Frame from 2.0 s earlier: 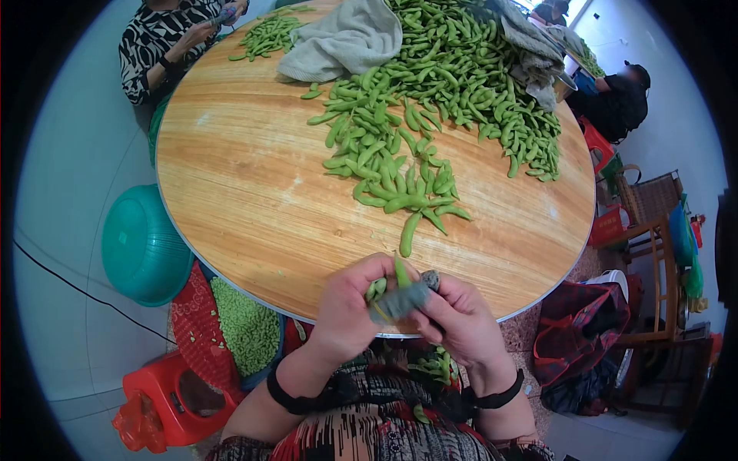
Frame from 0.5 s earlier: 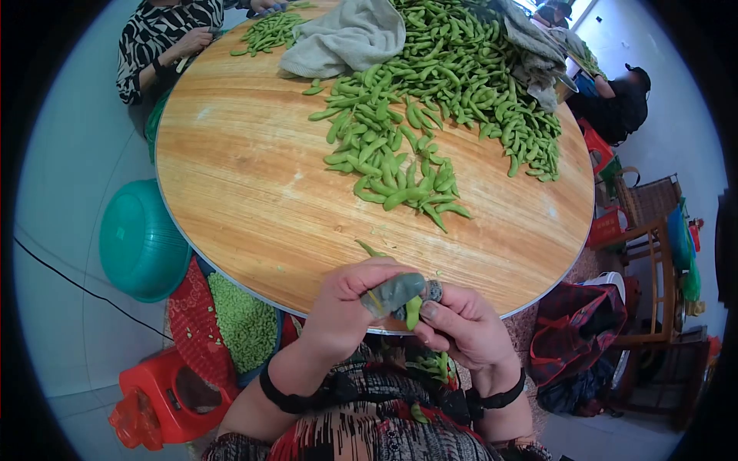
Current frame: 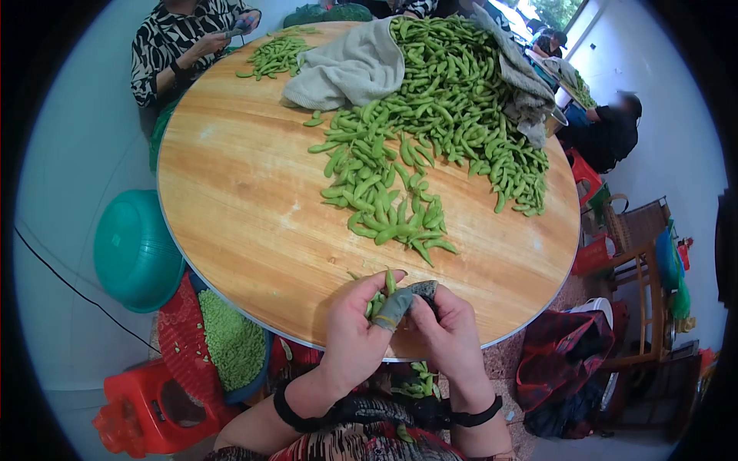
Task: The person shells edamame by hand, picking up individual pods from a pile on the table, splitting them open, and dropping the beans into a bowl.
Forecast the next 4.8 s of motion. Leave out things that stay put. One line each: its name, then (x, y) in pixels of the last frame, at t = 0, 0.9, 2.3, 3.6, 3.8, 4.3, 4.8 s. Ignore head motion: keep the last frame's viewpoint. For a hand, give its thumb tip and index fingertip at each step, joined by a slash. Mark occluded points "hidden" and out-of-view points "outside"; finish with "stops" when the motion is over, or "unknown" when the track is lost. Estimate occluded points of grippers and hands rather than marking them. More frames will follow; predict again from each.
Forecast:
green edamame pod: (390, 286) (398, 303) hidden hidden hidden hidden hidden
green edamame pod: (387, 234) (387, 234) (388, 236) (403, 291) (404, 286) (397, 309) hidden
left hand: (400, 303)/(400, 278) (404, 308)/(414, 268) (205, 331)/(193, 311) (414, 320)/(415, 297) (404, 309)/(410, 285) (374, 312)/(388, 292) (383, 312)/(387, 292)
right hand: (409, 304)/(404, 308) (414, 285)/(411, 280) (408, 239)/(417, 228) (411, 313)/(402, 326) (414, 306)/(411, 314) (414, 332)/(413, 311) (412, 318)/(403, 333)

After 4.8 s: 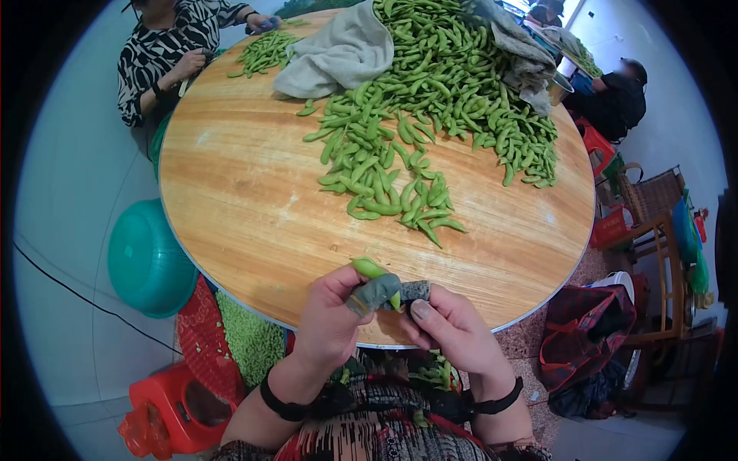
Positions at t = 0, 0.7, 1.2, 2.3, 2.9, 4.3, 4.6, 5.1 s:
green edamame pod with a thin tip: (358, 268) (358, 268) (358, 268) (385, 314) (379, 273) hidden hidden hidden
short green edamame pod: hidden hidden hidden (373, 236) (373, 236) (378, 236) (376, 291) (379, 308)
left hand: (382, 300)/(387, 278) (394, 303)/(392, 287) (339, 266)/(353, 249) (384, 296)/(389, 293) (391, 285)/(398, 264) (346, 279)/(348, 243) (366, 282)/(372, 268) (370, 292)/(375, 283)
right hand: (414, 305)/(405, 321) (402, 300)/(395, 301) (397, 217)/(409, 211) (405, 305)/(391, 315) (410, 292)/(416, 294) (389, 247)/(405, 242) (388, 288)/(390, 304) (395, 295)/(392, 314)

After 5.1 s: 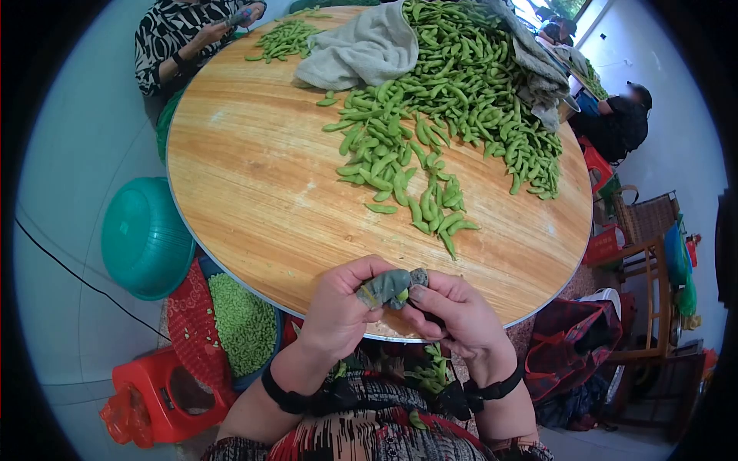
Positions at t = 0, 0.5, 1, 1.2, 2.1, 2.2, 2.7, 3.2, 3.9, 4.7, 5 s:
green edamame pod: (381, 209) (381, 209) (399, 255) (401, 287) (410, 280) hidden hidden hidden hidden hidden hidden
green edamame pod: (447, 243) (447, 243) (447, 243) (447, 243) (447, 243) (447, 243) (447, 243) (425, 262) (415, 271) (415, 280) (416, 269)
left hand: (391, 281)/(396, 273) (365, 273)/(371, 248) (391, 282)/(395, 256) (388, 298)/(393, 262) (406, 296)/(417, 266) (404, 304)/(424, 264) (394, 294)/(409, 268) (411, 293)/(430, 271) (409, 292)/(416, 280) (422, 297)/(423, 284) (416, 289)/(422, 264)
right hand: (415, 286)/(410, 303) (395, 236)/(404, 250) (410, 269)/(422, 268) (416, 289)/(416, 307) (428, 297)/(420, 306) (438, 276)/(433, 277) (441, 298)/(434, 301) (450, 282)/(461, 284) (434, 302)/(424, 319) (428, 302)/(438, 309) (425, 288)/(438, 302)

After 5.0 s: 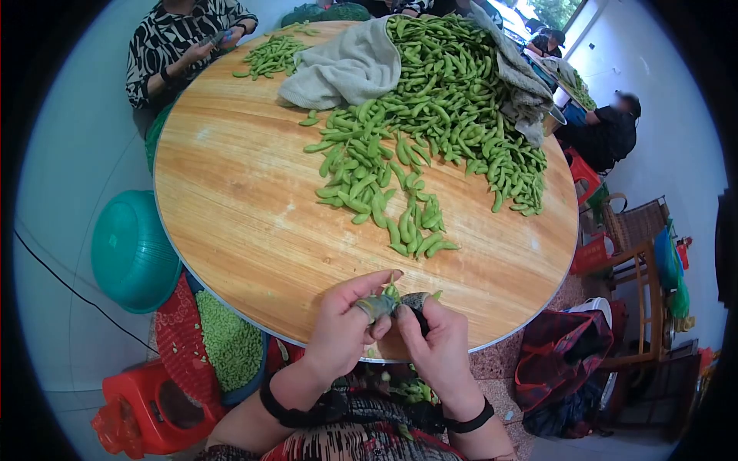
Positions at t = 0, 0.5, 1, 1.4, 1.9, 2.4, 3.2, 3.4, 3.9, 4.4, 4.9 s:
green edamame pod: (391, 293) (385, 308) hidden hidden hidden hidden hidden hidden hidden hidden hidden
green edamame pod: hidden hidden hidden hidden hidden (320, 309) (410, 278) (420, 304) hidden hidden hidden
split empty edamame shell: hidden hidden hidden (416, 306) (370, 351) stops
left hand: (392, 312)/(398, 287) (376, 305)/(386, 290) (369, 334)/(363, 281) (228, 324)/(222, 295) (195, 296)/(189, 272) (323, 245)/(351, 255) (401, 301)/(406, 262) (407, 330)/(418, 283) (399, 310)/(394, 303) (402, 315)/(398, 310) (407, 320)/(416, 299)
right hand: (401, 311)/(414, 325) (392, 317)/(392, 328) (379, 310)/(379, 306) (384, 351)/(392, 349) (374, 247)/(380, 238) (369, 249)/(378, 237) (418, 280)/(413, 293) (425, 298)/(420, 312) (426, 322)/(421, 344) (421, 323)/(418, 344) (425, 309)/(422, 333)

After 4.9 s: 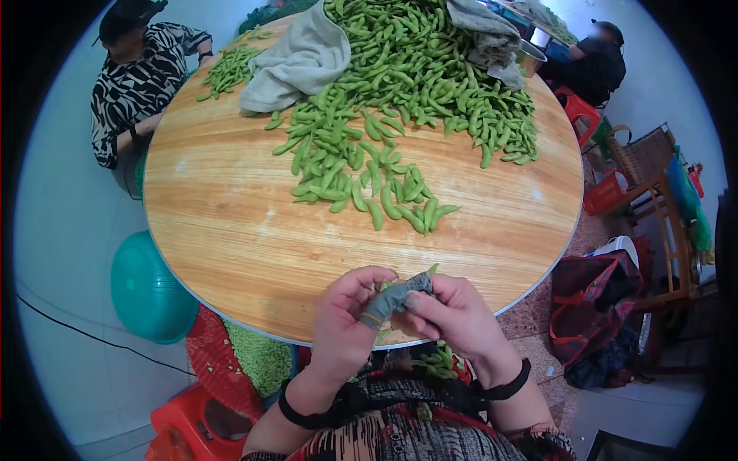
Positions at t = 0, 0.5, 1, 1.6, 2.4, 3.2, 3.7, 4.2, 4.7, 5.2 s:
curved green edamame pod: (442, 212) (433, 244) (420, 283) (390, 306) (393, 242) hidden hidden hidden hidden hidden
green edamame pod: hidden hidden hidden hidden (419, 286) (419, 286) (419, 286) (419, 286) (419, 286) (392, 267)
left hand: (393, 306)/(398, 283) (398, 330)/(420, 299) (382, 305)/(390, 280) (382, 298)/(379, 288) (377, 244)/(367, 211) (403, 265)/(397, 213) (393, 259)/(390, 248) (395, 271)/(394, 252) (368, 255)/(374, 222) (361, 250)/(364, 216)
right hand: (411, 291)/(413, 316) (448, 246)/(457, 237) (422, 287)/(414, 279) (403, 307)/(396, 327) (394, 232)/(395, 249) (416, 234)/(412, 236) (422, 238)/(419, 242) (446, 232)/(443, 237) (419, 240)/(431, 234) (396, 279)/(413, 268)

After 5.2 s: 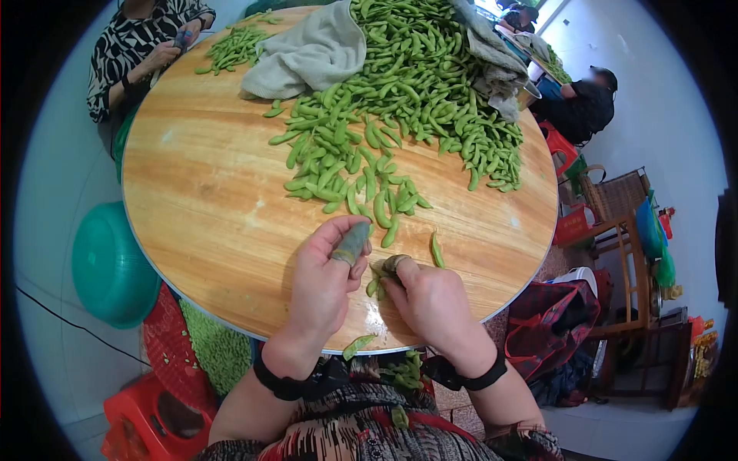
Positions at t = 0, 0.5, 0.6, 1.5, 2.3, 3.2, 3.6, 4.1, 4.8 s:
green edamame pod: (437, 250) (437, 250) (437, 250) (437, 250) (398, 288) (382, 266) (406, 287) (403, 293) hidden
green edamame pod: (390, 233) (390, 233) (390, 233) (390, 233) (390, 233) (390, 233) (390, 233) (398, 226) (392, 269)
left hand: (359, 255)/(366, 221) (383, 259)/(386, 249) (389, 261)/(394, 253) (392, 290)/(412, 269) (387, 274)/(394, 264) (368, 266)/(380, 240) (391, 282)/(402, 259) (348, 239)/(359, 216) (385, 261)/(388, 250)
right hand: (386, 286)/(403, 277) (410, 274)/(405, 296) (409, 276)/(405, 298) (450, 245)/(445, 259) (419, 286)/(410, 305) (392, 263)/(387, 272) (413, 262)/(420, 265) (394, 235)/(417, 230) (408, 275)/(405, 294)

